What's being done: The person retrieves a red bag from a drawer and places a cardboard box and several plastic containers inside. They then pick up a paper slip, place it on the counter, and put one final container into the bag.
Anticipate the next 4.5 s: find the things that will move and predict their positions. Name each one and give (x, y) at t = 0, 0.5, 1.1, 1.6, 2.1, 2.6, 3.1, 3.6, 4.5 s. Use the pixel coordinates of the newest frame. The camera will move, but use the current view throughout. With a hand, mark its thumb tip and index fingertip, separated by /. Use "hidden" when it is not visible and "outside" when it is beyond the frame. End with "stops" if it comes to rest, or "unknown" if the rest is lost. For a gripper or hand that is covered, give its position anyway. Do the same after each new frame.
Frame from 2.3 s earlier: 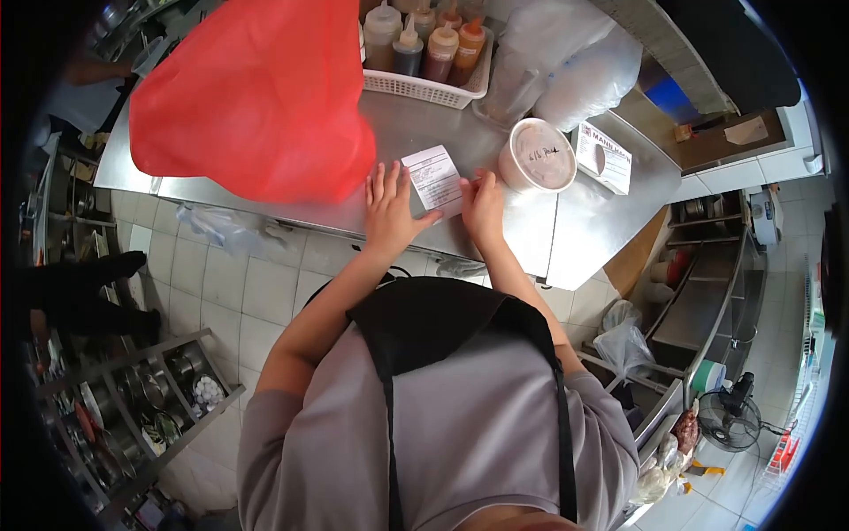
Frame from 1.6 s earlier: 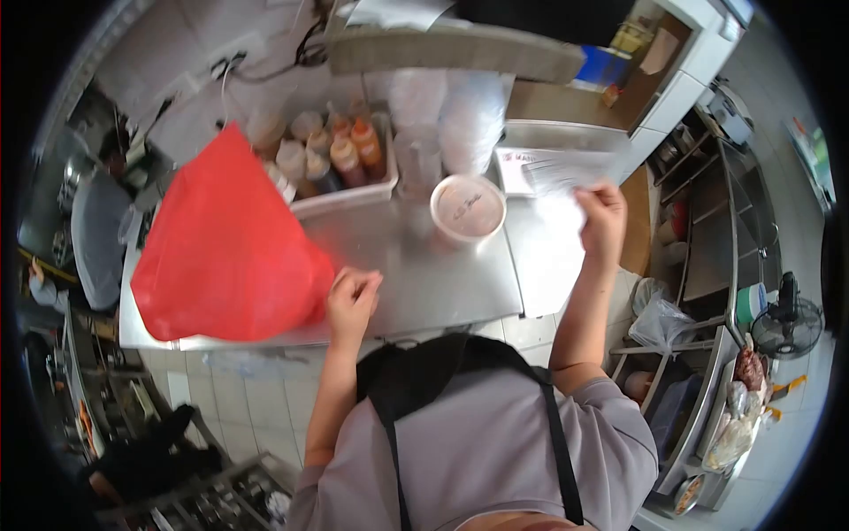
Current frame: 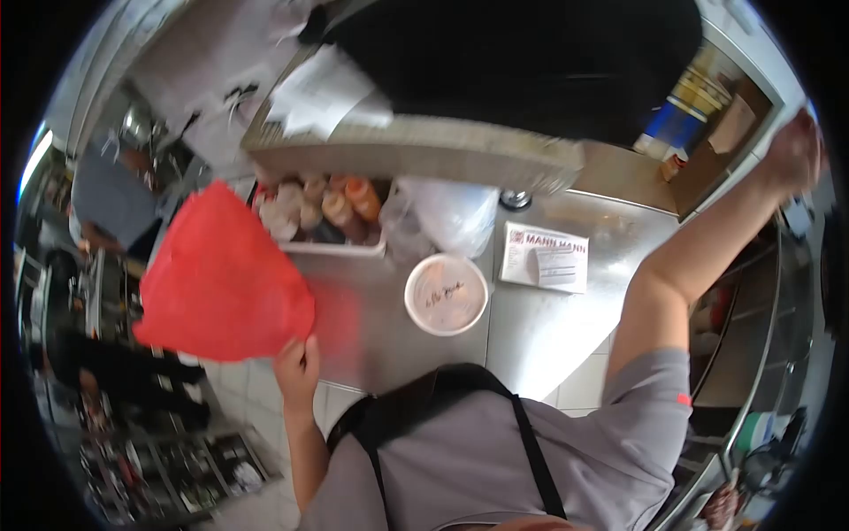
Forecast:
white paper slip: (557, 267) (557, 267) (549, 274) (515, 313) stops
round white lidded container with handwriting: (446, 293) (446, 293) (429, 308) (382, 318) (390, 331) (389, 347) (381, 372) (291, 298) (236, 306)
red bag: (223, 284) (223, 284) (223, 284) (223, 284) (223, 284) (223, 284) (223, 284) (219, 282) (211, 305)
left hand: (313, 334)/(304, 354) (393, 315)/(394, 310) (390, 305)/(397, 297) (349, 309)/(358, 302) (359, 324)/(366, 313) (358, 345)/(363, 329) (336, 380)/(335, 347) (183, 295)/(140, 284) (219, 384)/(220, 376)

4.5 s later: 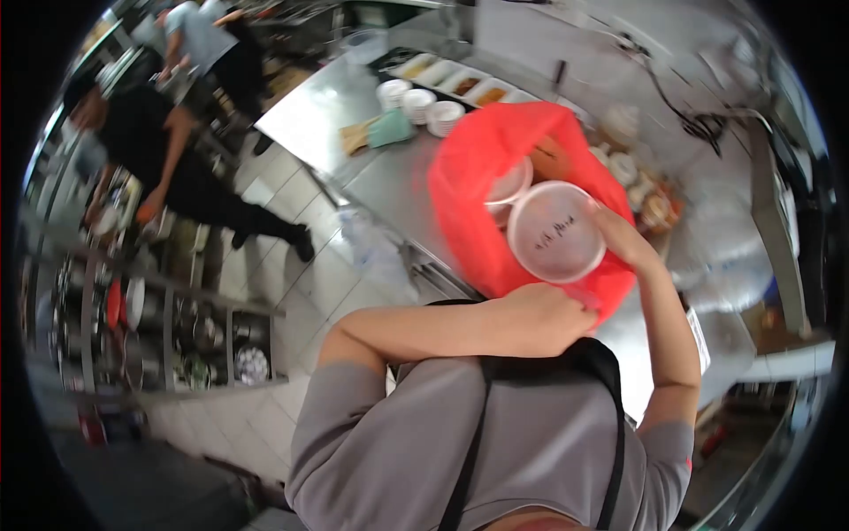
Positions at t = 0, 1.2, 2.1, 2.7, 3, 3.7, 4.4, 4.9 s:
red bag: (520, 206) (586, 198) stops
left hand: (588, 334)/(572, 320) (738, 366)/(752, 370) (654, 371)/(645, 379) (706, 395)/(729, 359) (677, 404)/(701, 386) (709, 393)/(717, 383) (713, 376)/(703, 380) (708, 382)/(704, 378)

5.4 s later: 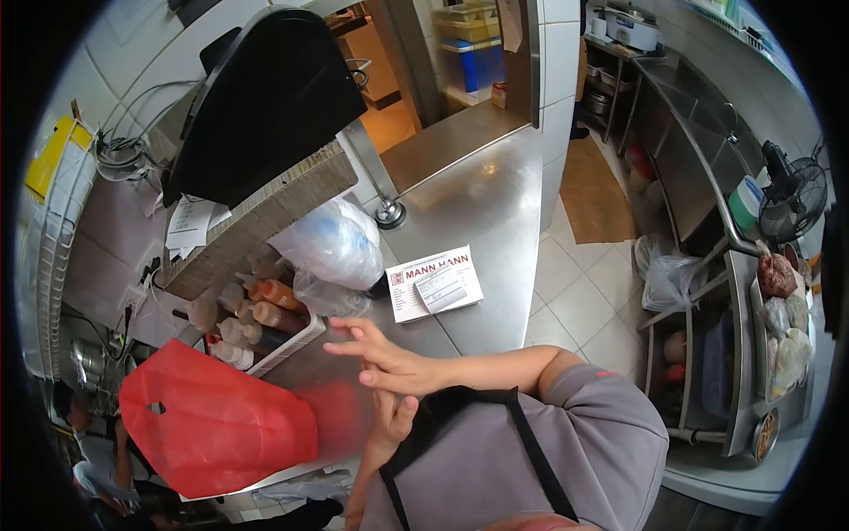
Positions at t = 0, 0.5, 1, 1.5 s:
left hand: (409, 397)/(365, 340) (360, 390)/(339, 337) (364, 387)/(375, 376) (369, 402)/(356, 388)
right hand: (364, 383)/(329, 349) (378, 443)/(331, 400) (350, 430)/(340, 413) (359, 439)/(341, 430)

